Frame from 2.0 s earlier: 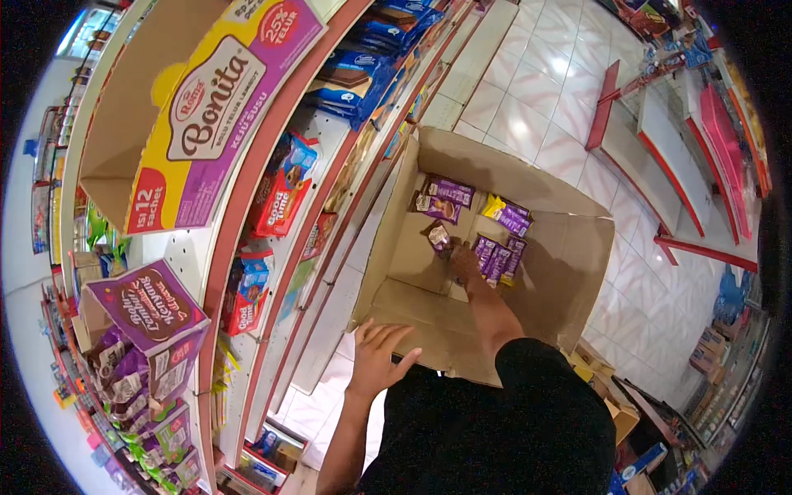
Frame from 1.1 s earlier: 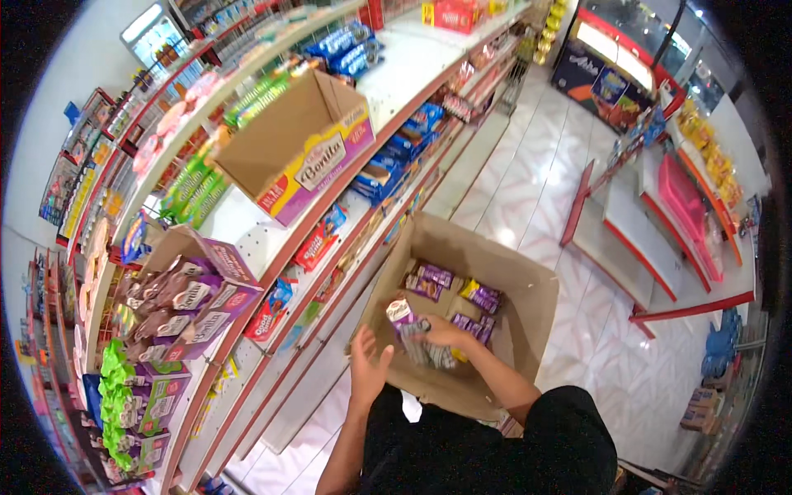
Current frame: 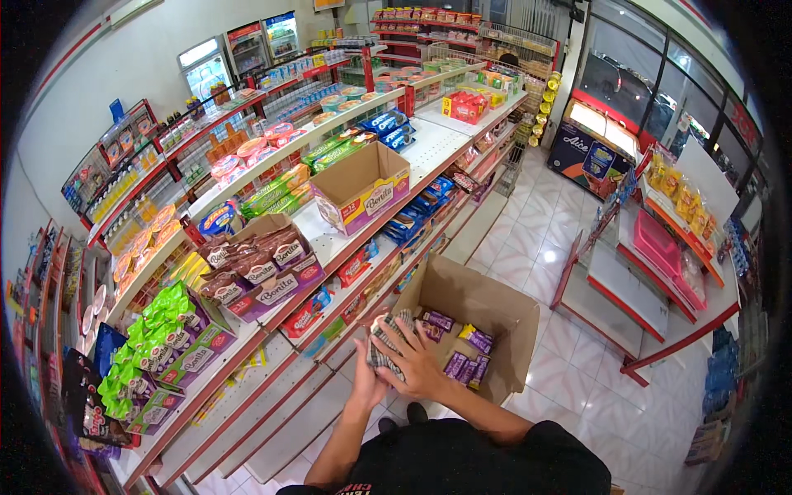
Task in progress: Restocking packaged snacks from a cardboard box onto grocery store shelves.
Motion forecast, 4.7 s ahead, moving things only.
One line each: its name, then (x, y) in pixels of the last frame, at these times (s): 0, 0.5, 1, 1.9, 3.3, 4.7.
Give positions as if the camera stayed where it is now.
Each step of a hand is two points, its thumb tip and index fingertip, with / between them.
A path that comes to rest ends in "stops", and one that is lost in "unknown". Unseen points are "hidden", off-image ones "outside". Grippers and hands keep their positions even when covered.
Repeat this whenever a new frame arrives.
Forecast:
brown and purple Bonita snack packet: (377, 334) (369, 329) (378, 351) (380, 336) (361, 327) (337, 377)
gray checked cloth: (390, 345) (378, 360) (390, 341) (390, 336) (378, 340) (331, 355)
left hand: (354, 338)/(383, 328) (337, 335)/(357, 317) (353, 344)/(368, 318) (357, 338)/(375, 317) (339, 335)/(353, 310) (312, 371)/(325, 346)
right hand: (381, 370)/(376, 338) (372, 377)/(374, 336) (382, 355)/(386, 321) (386, 353)/(384, 320) (376, 357)/(368, 330) (334, 370)/(325, 342)

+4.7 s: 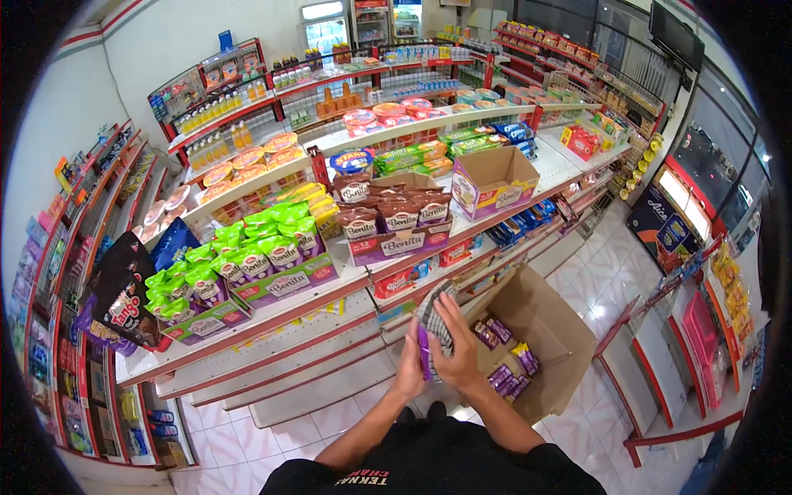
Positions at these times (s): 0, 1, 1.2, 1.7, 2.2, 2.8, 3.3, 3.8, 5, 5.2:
brown and purple Bonita snack packet: (427, 344) (413, 341) (412, 311) (436, 303) (441, 292) (445, 315) (445, 334) (448, 345) (432, 307) (448, 346)
gray checked cloth: (437, 319) (425, 327) (420, 339) (442, 337) (453, 334) (475, 331) (461, 326) (462, 317) (448, 328) (459, 310)
left hand: (403, 331)/(417, 313) (383, 334)/(403, 307) (384, 330)/(406, 307) (400, 321)/(420, 294) (407, 311)/(424, 288) (444, 312)/(425, 291) (433, 326)/(437, 310) (432, 326)/(440, 311) (409, 316)/(423, 299) (421, 321)/(440, 307)
right hand: (432, 335)/(437, 305) (421, 343)/(421, 309) (419, 353)/(415, 321) (443, 351)/(438, 321) (449, 352)/(451, 318) (471, 325)/(468, 303) (456, 330)/(459, 295) (453, 331)/(461, 291) (445, 344)/(444, 315) (451, 327)/(451, 297)

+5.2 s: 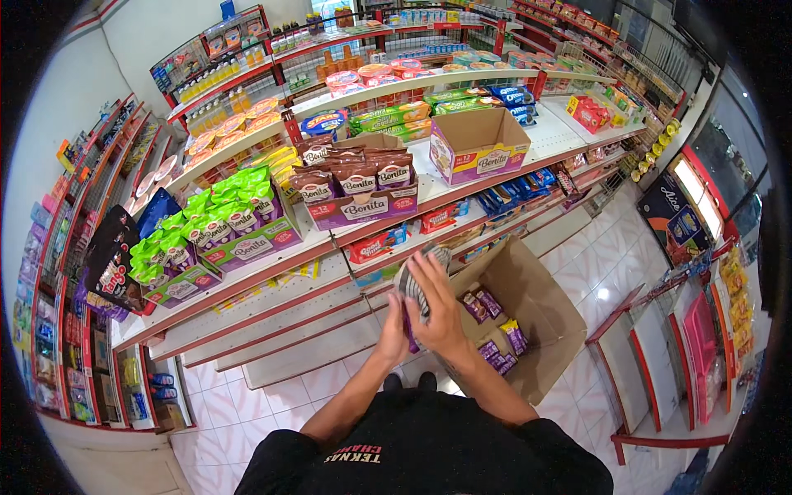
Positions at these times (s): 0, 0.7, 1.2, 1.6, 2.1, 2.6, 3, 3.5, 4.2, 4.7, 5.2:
brown and purple Bonita snack packet: (408, 319) (405, 304) (372, 276) (376, 282) (390, 310) (403, 317) (405, 316) (408, 319) (416, 227) (399, 150) (398, 183)
gray checked cloth: (420, 282) (415, 282) (400, 310) (426, 322) (435, 328) (450, 334) (425, 307) (426, 290) (469, 201) (426, 135) (426, 160)
left hand: (383, 290)/(409, 276) (382, 292)/(395, 269) (365, 279)/(380, 262) (362, 276)/(367, 265) (394, 300)/(395, 304) (400, 304)/(423, 303) (390, 302)/(416, 289) (383, 295)/(413, 276) (418, 242)/(408, 197) (392, 234)/(394, 219) (402, 241)/(404, 229)
right hand: (411, 300)/(410, 267) (408, 291)/(414, 255) (397, 329)/(397, 290) (411, 310)/(416, 290) (431, 327)/(432, 305) (439, 330)/(439, 303) (417, 333)/(412, 294) (424, 312)/(410, 280) (449, 208)/(442, 175) (410, 128)/(419, 120) (406, 157)/(407, 143)

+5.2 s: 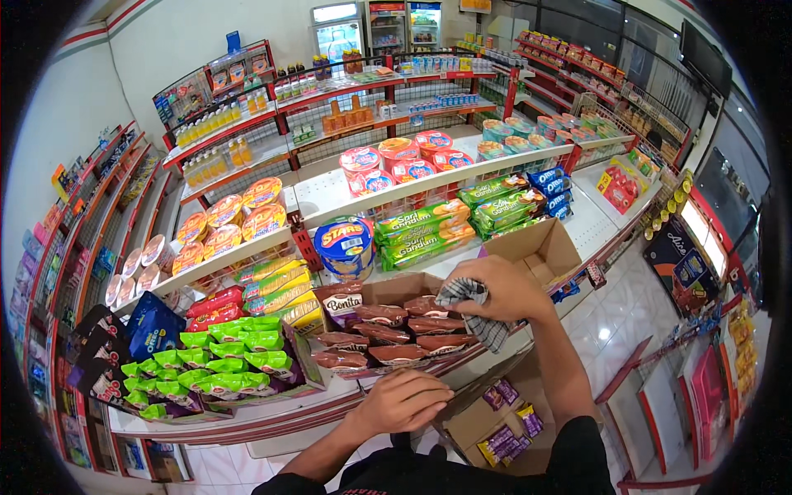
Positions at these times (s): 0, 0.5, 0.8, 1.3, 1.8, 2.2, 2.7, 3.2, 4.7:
brown and purple Bonita snack packet: (428, 307) (399, 305) hidden hidden hidden hidden hidden hidden hidden
brown and purple Bonita snack packet: (494, 397) (494, 397) (494, 397) (494, 397) (481, 402) (513, 422) (456, 466) (392, 484) outside
gray checked cloth: (474, 308) (532, 388) (494, 457) (473, 428) (465, 430) (502, 445) (487, 476) (439, 483) outside
left hand: (443, 402)/(447, 393) (459, 427)/(464, 420) (458, 463)/(465, 451) (443, 464)/(456, 454) (446, 467)/(461, 451) (468, 455)/(471, 431) (415, 446)/(418, 442) (362, 464)/(358, 466) (370, 478)/(376, 478)
right hand: (451, 304)/(451, 282) (539, 374)/(530, 365) (501, 431)/(507, 440) (482, 411)/(488, 415) (477, 414)/(478, 417) (500, 425)/(502, 425) (483, 453)/(487, 455) (429, 465)/(431, 461) outside/(395, 478)

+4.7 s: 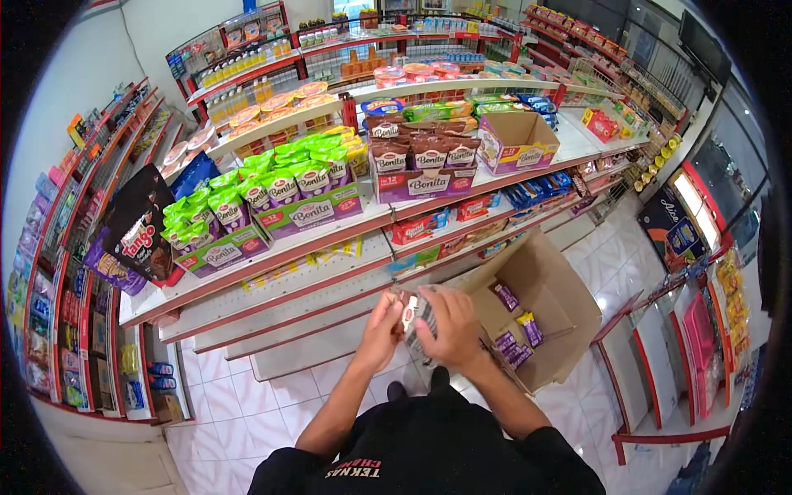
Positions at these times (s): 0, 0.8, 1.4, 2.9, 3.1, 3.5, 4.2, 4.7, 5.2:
brown and purple Bonita snack packet: (407, 316) (454, 285) (485, 302) (481, 297) (476, 301) (458, 288) (455, 278) (481, 266) (504, 283)
gray checked cloth: (422, 325) (466, 320) (494, 313) (477, 327) (481, 324) (471, 282) (450, 293) (465, 286) (491, 287)
left hand: (398, 301)/(403, 303) (431, 289)/(431, 281) (472, 307)/(462, 295) (461, 333)/(463, 310) (458, 332)/(458, 314) (420, 274)/(435, 271) (421, 281)/(436, 271) (437, 269)/(449, 256) (463, 277)/(476, 271)
right hand: (419, 321)/(425, 285) (461, 313)/(473, 289) (501, 297)/(503, 283) (477, 312)/(476, 292) (476, 296)/(480, 270) (466, 289)/(478, 282) (450, 303)/(449, 275) (460, 300)/(469, 266) (480, 297)/(496, 271)

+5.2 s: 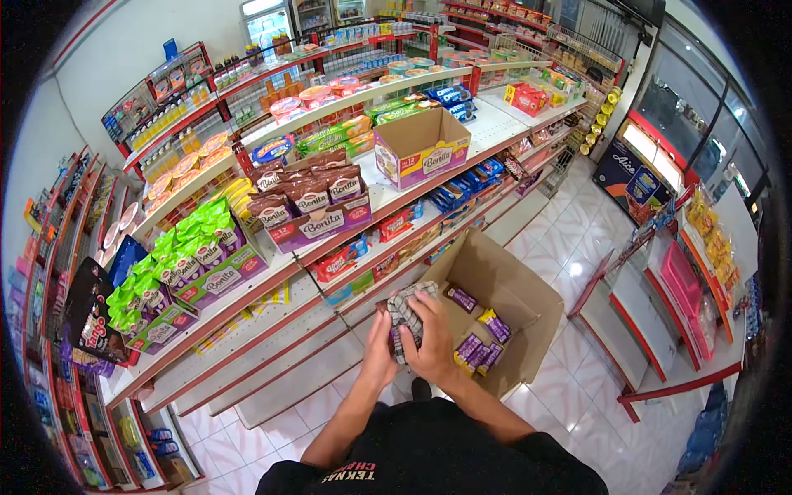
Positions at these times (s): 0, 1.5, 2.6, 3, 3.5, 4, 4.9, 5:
brown and purple Bonita snack packet: (395, 329) (287, 367) (316, 258) (318, 262) (311, 252) (324, 254) (318, 250) (320, 245)
gray checked cloth: (408, 318) (302, 366) (331, 240) (327, 238) (330, 246) (346, 272) (353, 251) (340, 258)
left hand: (380, 311)/(396, 300) (255, 348)/(265, 346) (310, 276)/(305, 245) (311, 281)/(317, 247) (297, 283)/(301, 247) (297, 284)/(309, 249) (305, 250)/(300, 258) (307, 250)/(304, 258)
right hand: (400, 330)/(409, 301) (300, 379)/(291, 347) (336, 280)/(318, 240) (335, 272)/(322, 229) (330, 281)/(324, 237) (335, 293)/(341, 241) (364, 277)/(347, 248) (357, 278)/(333, 249)

